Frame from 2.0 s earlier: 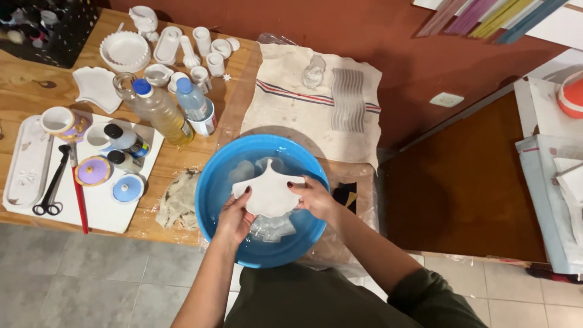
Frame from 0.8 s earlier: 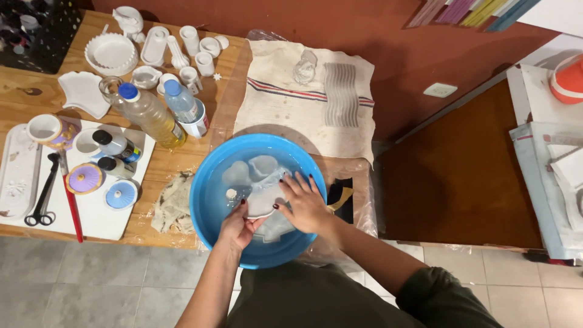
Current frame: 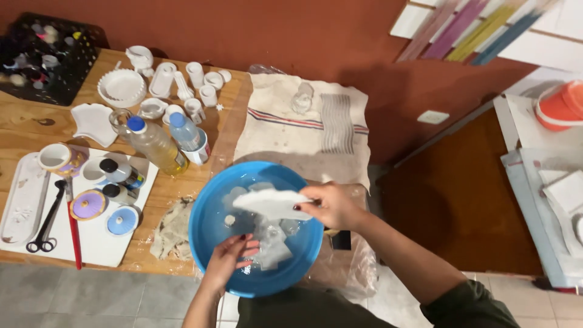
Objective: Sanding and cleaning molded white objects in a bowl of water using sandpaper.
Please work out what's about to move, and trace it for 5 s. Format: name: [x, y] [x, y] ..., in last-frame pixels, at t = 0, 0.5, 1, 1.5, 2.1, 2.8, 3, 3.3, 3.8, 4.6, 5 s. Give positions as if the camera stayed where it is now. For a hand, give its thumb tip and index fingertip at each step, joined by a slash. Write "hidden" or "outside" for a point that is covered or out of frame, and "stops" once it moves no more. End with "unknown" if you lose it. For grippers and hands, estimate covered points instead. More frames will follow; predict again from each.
white shell-shaped molded dish: [271, 203] [283, 107] [274, 112] stops
white tree-shaped molded piece: [271, 244] [271, 244] [271, 244] [271, 241] [265, 221] [255, 221] [259, 223] [268, 219] stops
black sandpaper piece with yellow backing: [342, 222] [342, 222] [342, 222] [342, 222] [342, 222] [336, 216] [349, 202] [298, 201] [272, 200] [274, 189] [274, 186]
left hand: [241, 238]/[250, 235] [242, 244]/[239, 233] [244, 231]/[243, 224] [259, 249]/[250, 235] [252, 217]/[276, 221] [247, 214]/[252, 201] [258, 220]/[258, 207] [270, 221]/[267, 206] [266, 223]/[257, 203] [268, 225]/[268, 214] [267, 225]/[267, 215]
right hand: [299, 208]/[298, 204] [285, 115]/[283, 111] [286, 133]/[281, 124] [273, 214]/[273, 201] [290, 221]/[287, 214] [327, 217]/[338, 216] [349, 203]/[358, 199] [302, 204]/[313, 202] [271, 201]/[267, 191] [268, 208]/[258, 198] [272, 208]/[259, 198]

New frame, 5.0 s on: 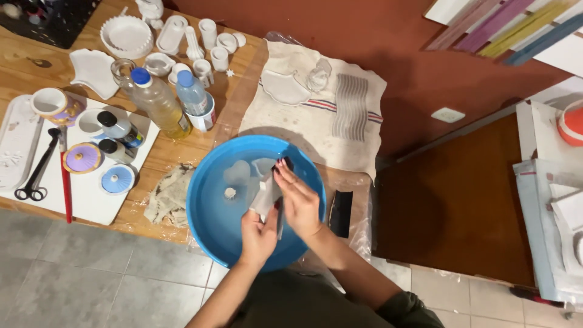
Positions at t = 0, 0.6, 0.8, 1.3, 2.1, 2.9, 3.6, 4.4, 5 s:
white tree-shaped molded piece: [266, 197] [266, 196] [265, 194] [267, 197] [265, 197] [268, 190] [263, 198] [256, 200] [255, 200]
black sandpaper piece with yellow backing: [284, 166] [284, 163] [283, 163] [313, 164] [278, 161] [297, 159] [297, 159] [294, 167] [304, 157]
left hand: [273, 206]/[275, 195] [274, 206]/[274, 193] [273, 205]/[275, 196] [270, 198]/[265, 180] [273, 204]/[267, 184] [277, 201]/[273, 183] [264, 201]/[257, 178] [253, 200]/[254, 179] [249, 198]/[252, 179]
right hand: [283, 189]/[271, 178] [282, 187]/[272, 175] [281, 188]/[271, 175] [316, 171]/[315, 157] [281, 180]/[269, 168] [302, 176]/[297, 159] [301, 177]/[288, 166] [295, 192]/[281, 183] [309, 177]/[296, 167]

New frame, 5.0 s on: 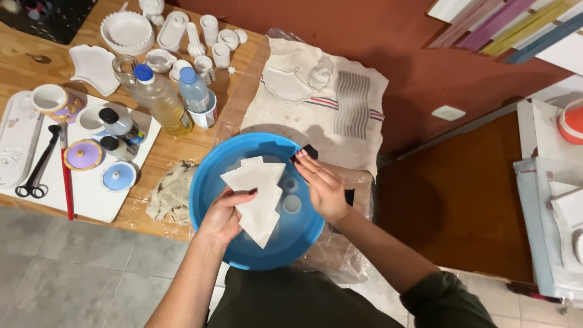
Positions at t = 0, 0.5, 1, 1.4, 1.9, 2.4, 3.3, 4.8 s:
white tree-shaped molded piece: [257, 196] [260, 199] [258, 190] [262, 187] [259, 188] [259, 185] [269, 186] [255, 187]
black sandpaper piece with yellow backing: [305, 154] [302, 156] [301, 163] [289, 177] [291, 191] [290, 189] [288, 185] [296, 194]
left hand: [251, 194]/[254, 175] [255, 197]/[260, 176] [260, 195]/[252, 171] [270, 197]/[251, 169] [266, 193]/[249, 168] [267, 199]/[251, 175] [277, 201]/[266, 172] [249, 182]/[243, 167]
right hand: [311, 173]/[298, 163] [303, 177]/[291, 168] [314, 180]/[301, 165] [291, 194]/[282, 181] [292, 210]/[283, 198] [306, 190]/[299, 172] [291, 194]/[287, 177] [297, 216]/[285, 203]

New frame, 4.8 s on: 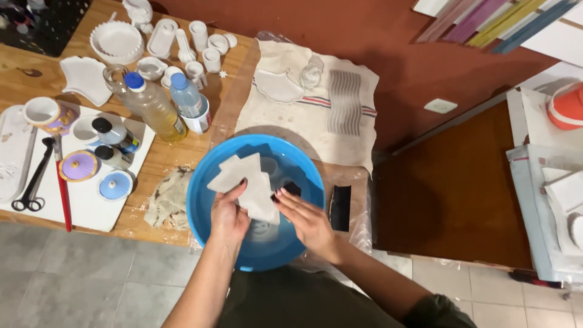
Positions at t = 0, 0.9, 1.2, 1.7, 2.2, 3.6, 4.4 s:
white tree-shaped molded piece: [248, 187] [254, 187] [258, 202] [249, 198] [233, 186] [243, 195] [236, 186]
black sandpaper piece with yellow backing: [288, 191] [303, 170] [281, 173] [284, 186] [293, 200] [285, 184] [278, 187]
left hand: [242, 183]/[235, 168] [244, 184]/[246, 171] [218, 163]/[263, 173] [203, 245]/[239, 180] [235, 187]/[239, 173] [243, 197]/[253, 189] [251, 194]/[245, 174]
right hand: [291, 213]/[277, 201] [316, 174]/[305, 162] [287, 161]/[280, 159] [290, 178]/[281, 179] [305, 189]/[287, 186] [290, 198]/[278, 194] [287, 207]/[274, 196]

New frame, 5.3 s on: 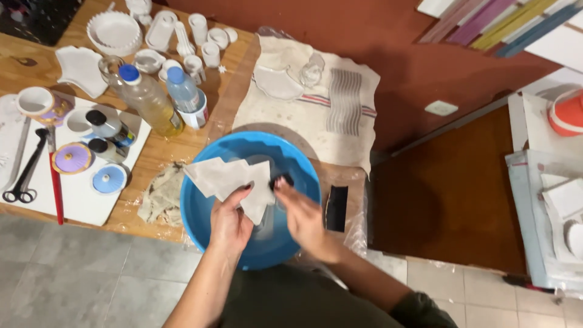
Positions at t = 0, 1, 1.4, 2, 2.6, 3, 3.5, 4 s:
white tree-shaped molded piece: [234, 184] [244, 184] [244, 187] [243, 187] [246, 187] [248, 193] [251, 196] [252, 197]
black sandpaper piece with yellow backing: [281, 182] [286, 173] [286, 175] [281, 188] [299, 167] [293, 173] [298, 172] [295, 180]
left hand: [247, 188]/[243, 170] [243, 186]/[250, 172] [244, 187]/[248, 173] [244, 188]/[250, 175] [240, 189]/[251, 178] [243, 193]/[252, 185] stops
right hand: [287, 203]/[276, 192] [291, 200]/[279, 193] [288, 199]/[280, 192] [290, 203]/[279, 196] [307, 185]/[297, 178] [291, 195]/[280, 191] [292, 191]/[285, 189] [294, 194]/[285, 191]

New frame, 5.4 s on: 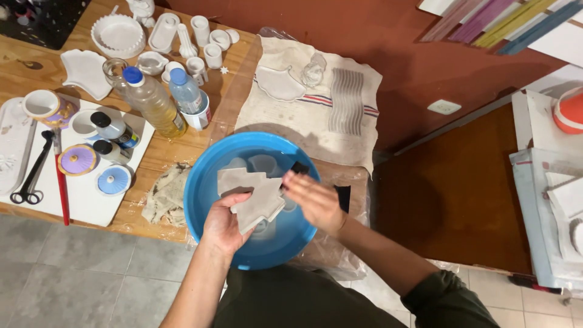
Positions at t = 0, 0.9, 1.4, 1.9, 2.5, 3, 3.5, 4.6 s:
black sandpaper piece with yellow backing: [297, 172] [299, 172] [311, 152] [291, 167] [288, 167] [289, 165] [294, 164] [293, 168]
left hand: [247, 195]/[255, 187] [246, 194]/[256, 186] [243, 194]/[255, 180] [256, 206]/[252, 186] [261, 207]/[256, 185] [262, 207]/[257, 187] [259, 205]/[256, 182] [255, 207]/[254, 190]
right hand: [296, 189]/[286, 185] [294, 191]/[286, 188] [317, 172]/[308, 162] [294, 179]/[287, 167] [287, 183]/[275, 173] [288, 178]/[277, 168] [289, 180]/[280, 167] [285, 186]/[272, 174]

